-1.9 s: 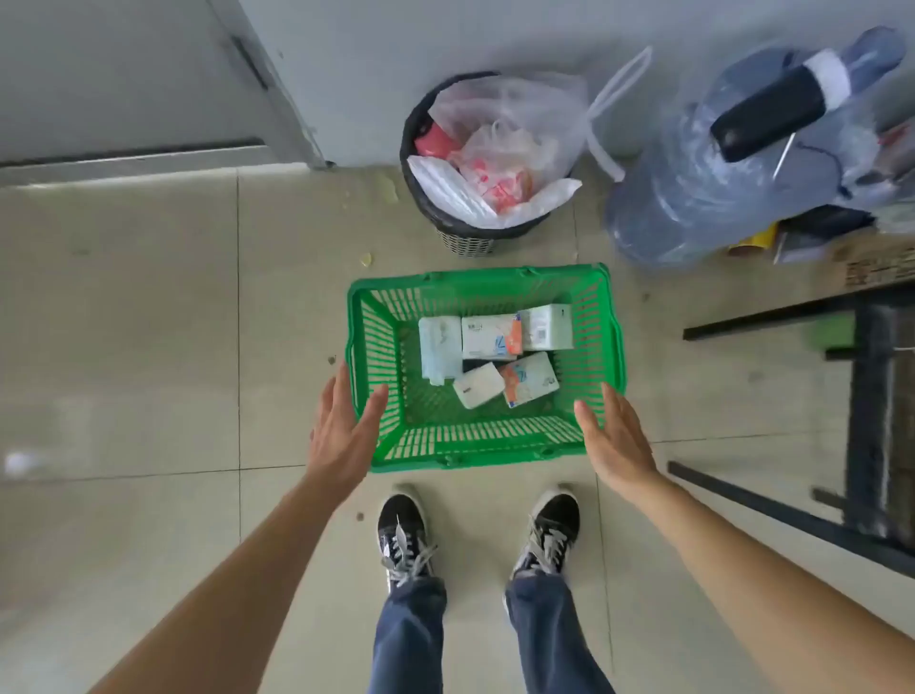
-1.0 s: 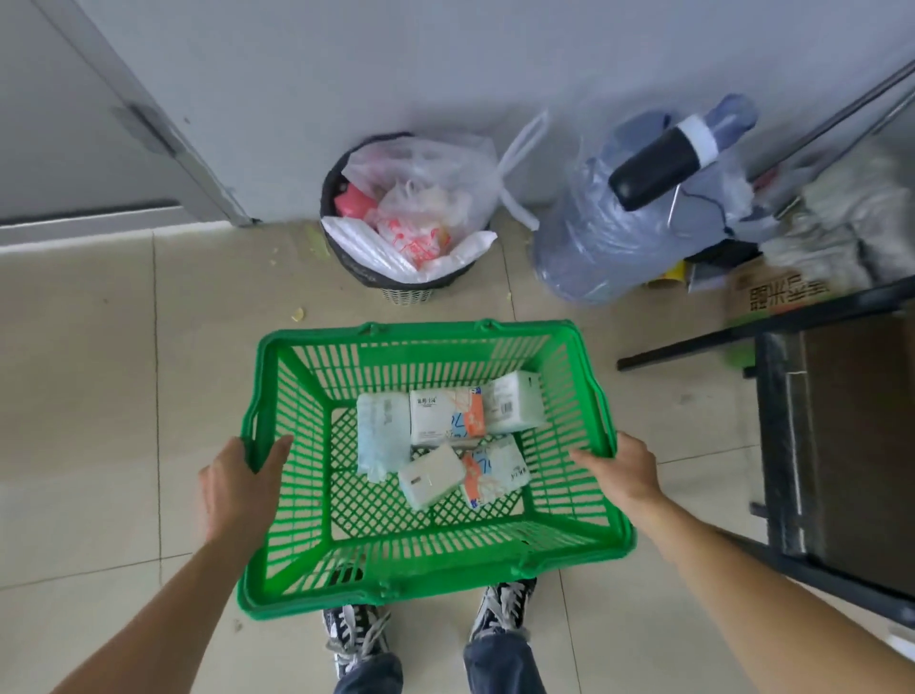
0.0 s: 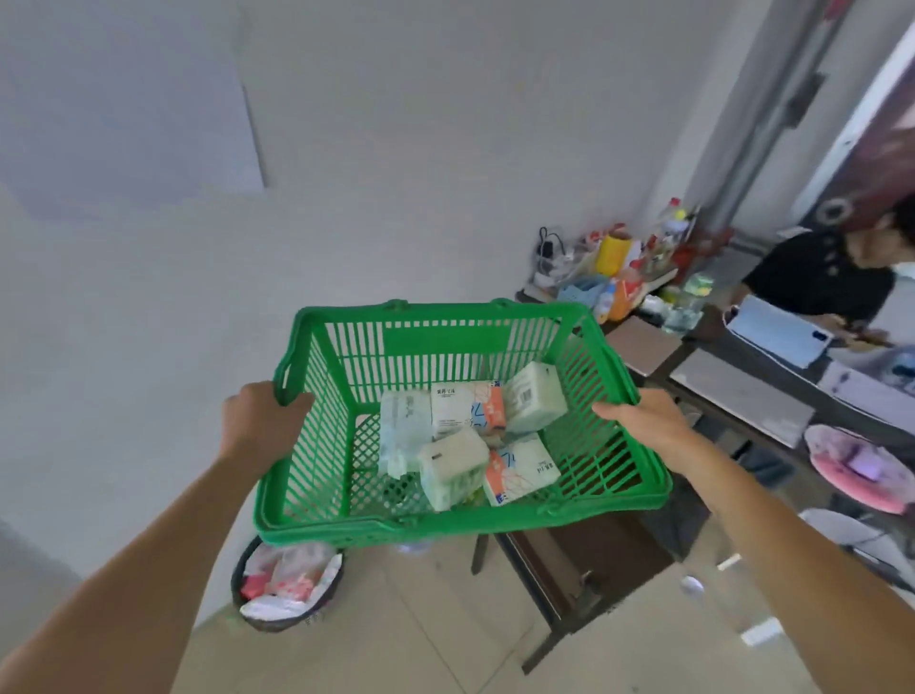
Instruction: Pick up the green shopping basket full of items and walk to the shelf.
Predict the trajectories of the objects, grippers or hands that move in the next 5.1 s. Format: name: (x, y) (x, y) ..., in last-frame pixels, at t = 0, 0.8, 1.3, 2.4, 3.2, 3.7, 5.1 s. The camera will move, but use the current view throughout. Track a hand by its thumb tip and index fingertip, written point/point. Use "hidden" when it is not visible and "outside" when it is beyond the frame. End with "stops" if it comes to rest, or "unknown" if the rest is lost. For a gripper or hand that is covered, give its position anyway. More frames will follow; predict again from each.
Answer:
green shopping basket: (457, 425) (752, 573) outside outside outside outside outside
pale blue and white tissue pack: (455, 467) (728, 599) outside outside outside outside outside
orange and white tissue pack: (519, 469) (805, 686) outside outside outside outside outside
pale blue tissue pack: (405, 431) (708, 519) outside outside outside outside outside
orange and white tissue pack: (467, 406) (794, 565) outside outside outside outside outside
white soft tissue pack: (533, 396) (902, 642) outside outside outside outside outside
left hand: (307, 393)/(286, 426) (636, 430)/(608, 439) (857, 655)/(817, 639) outside outside outside outside
right hand: (589, 406)/(596, 410) outside outside outside outside outside outside

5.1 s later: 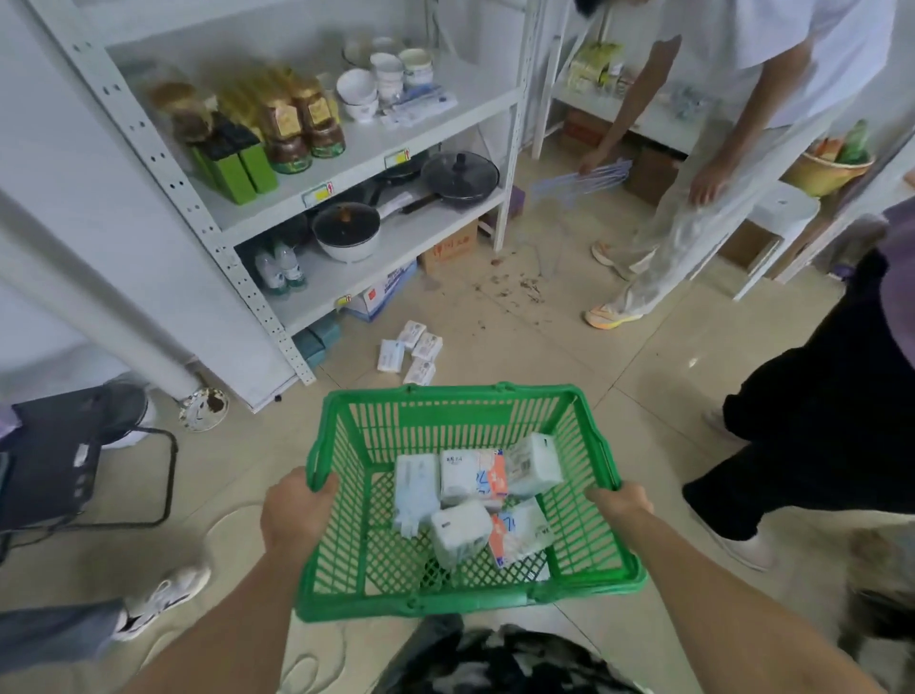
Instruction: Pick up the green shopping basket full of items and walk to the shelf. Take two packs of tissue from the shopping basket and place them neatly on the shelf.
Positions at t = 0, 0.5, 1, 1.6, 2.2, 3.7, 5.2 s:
green shopping basket: (466, 501) (522, 359) (522, 276) (534, 198) (499, 179) (461, 284) (462, 278)
pale blue and white tissue pack: (460, 532) (510, 392) (516, 307) (532, 229) (503, 206) (470, 296) (477, 315)
orange and white tissue pack: (519, 531) (557, 400) (557, 305) (562, 222) (525, 193) (481, 283) (486, 306)
pale blue tissue pack: (416, 491) (475, 361) (481, 291) (496, 223) (470, 209) (449, 298) (444, 311)
orange and white tissue pack: (473, 474) (522, 356) (520, 281) (526, 210) (490, 193) (460, 284) (460, 290)
white soft tissue pack: (533, 464) (573, 357) (560, 274) (559, 199) (513, 177) (473, 269) (474, 274)
left hand: (333, 475)/(321, 496) (414, 329)/(402, 346) (424, 269)/(416, 284) (452, 205)/(448, 219) (434, 205)/(435, 217) (433, 317)/(427, 329) (480, 310)/(480, 315)
right hand: (589, 493)/(602, 504) (615, 388)/(626, 400) (598, 294)/(607, 302) (594, 212)/(602, 223) (545, 178)/(553, 187) (498, 268)/(502, 268) (491, 310)/(485, 303)

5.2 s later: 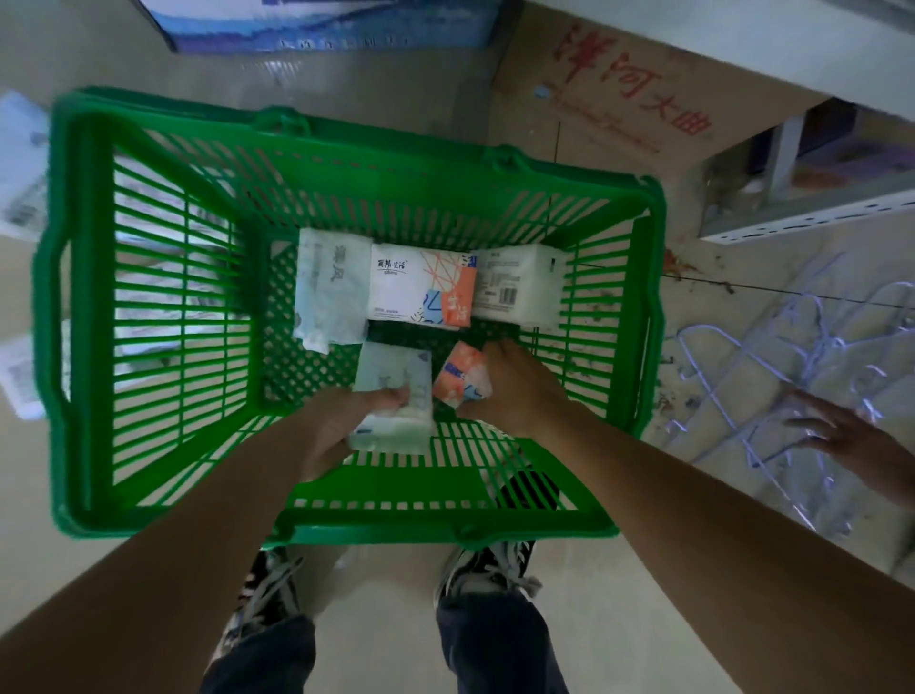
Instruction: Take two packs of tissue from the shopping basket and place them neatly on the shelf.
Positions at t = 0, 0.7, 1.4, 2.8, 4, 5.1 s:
pale blue and white tissue pack: (393, 398) (269, 366) hidden hidden hidden hidden
orange and white tissue pack: (466, 376) (524, 313) hidden hidden hidden hidden
left hand: (411, 399)/(409, 396) (304, 471)/(263, 349) unknown
right hand: (455, 410)/(481, 360) (490, 239)/(490, 298) unknown

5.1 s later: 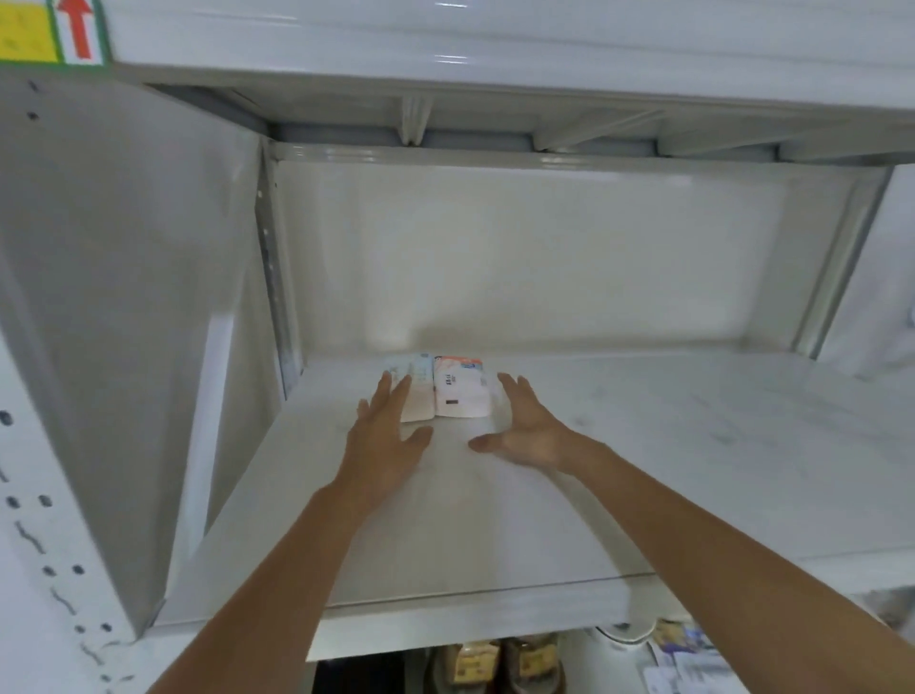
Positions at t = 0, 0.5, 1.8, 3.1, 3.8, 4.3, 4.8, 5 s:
left hand: (425, 423)/(403, 374) (560, 605)/(566, 600) outside outside outside outside outside outside
right hand: (472, 444)/(497, 374) (704, 636)/(690, 582) outside outside outside outside outside (670, 676)/(666, 669)

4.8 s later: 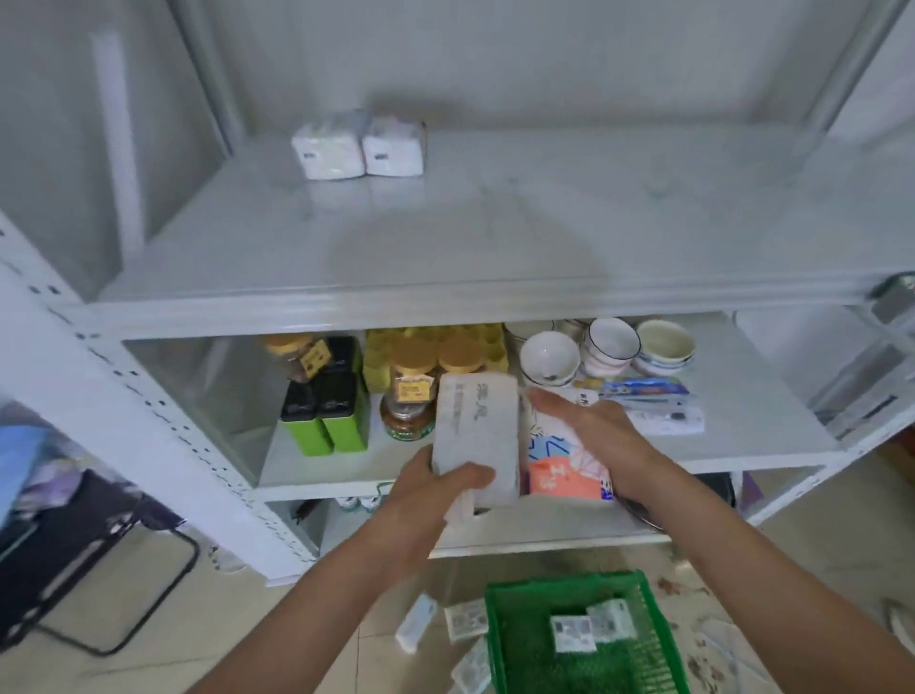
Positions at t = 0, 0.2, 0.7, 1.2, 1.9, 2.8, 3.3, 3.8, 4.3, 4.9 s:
pale blue tissue pack: (476, 436) (430, 390) (300, 195) (288, 200) (323, 174) stops
orange and white tissue pack: (569, 445) (536, 387) (407, 203) (385, 213) (391, 177) stops
left hand: (499, 482)/(486, 447) (455, 438)/(443, 399) (321, 189)/(313, 206) (287, 209)/(240, 168) (306, 195)/(312, 170) (308, 187)/(280, 129) (448, 522)/(450, 490) (533, 667)/(529, 634) (536, 672)/(534, 648) (567, 652)/(552, 616)
right hand: (525, 392)/(539, 417) (481, 320)/(517, 349) (349, 144)/(416, 157) (383, 206)/(388, 163) (385, 226)/(371, 161) (398, 219)/(388, 184) (582, 560)/(568, 530) outside outside (602, 629)/(630, 615)

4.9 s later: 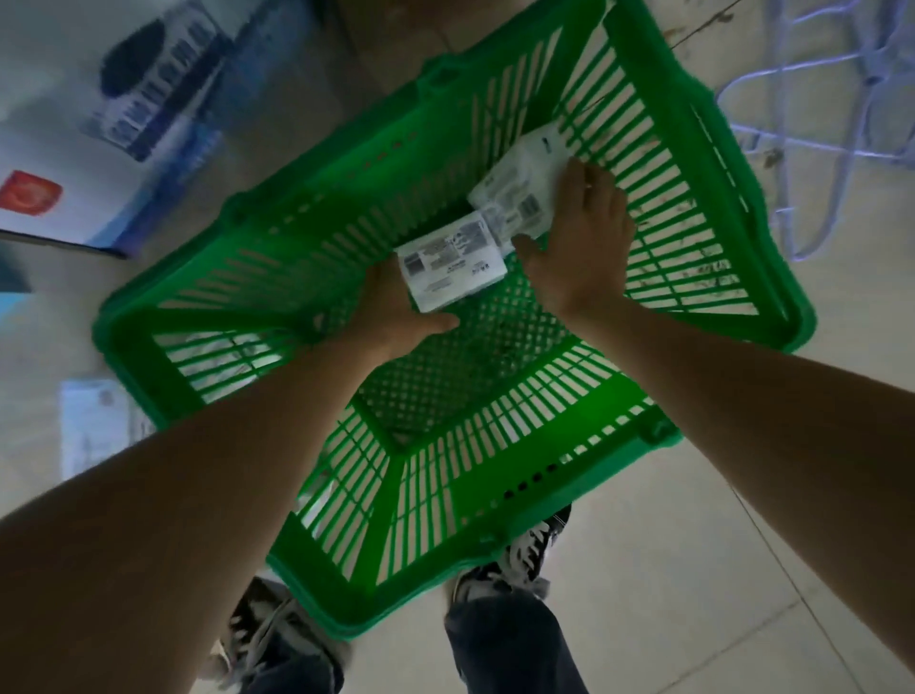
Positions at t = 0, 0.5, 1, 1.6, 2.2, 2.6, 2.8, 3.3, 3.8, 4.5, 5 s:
white tissue pack with printed label: (450, 262) (470, 296) (420, 387) (5, 478) hidden hidden hidden hidden hidden hidden hidden
white soft tissue pack: (523, 186) (505, 208) (498, 267) hidden hidden hidden hidden hidden hidden hidden hidden
left hand: (454, 321)/(406, 263) (470, 334)/(435, 311) (423, 445)/(417, 399) (124, 680)/(264, 449) unknown
right hand: (519, 235)/(582, 164) (503, 257)/(536, 207) (512, 293)/(525, 253) (526, 303)/(499, 328) unknown

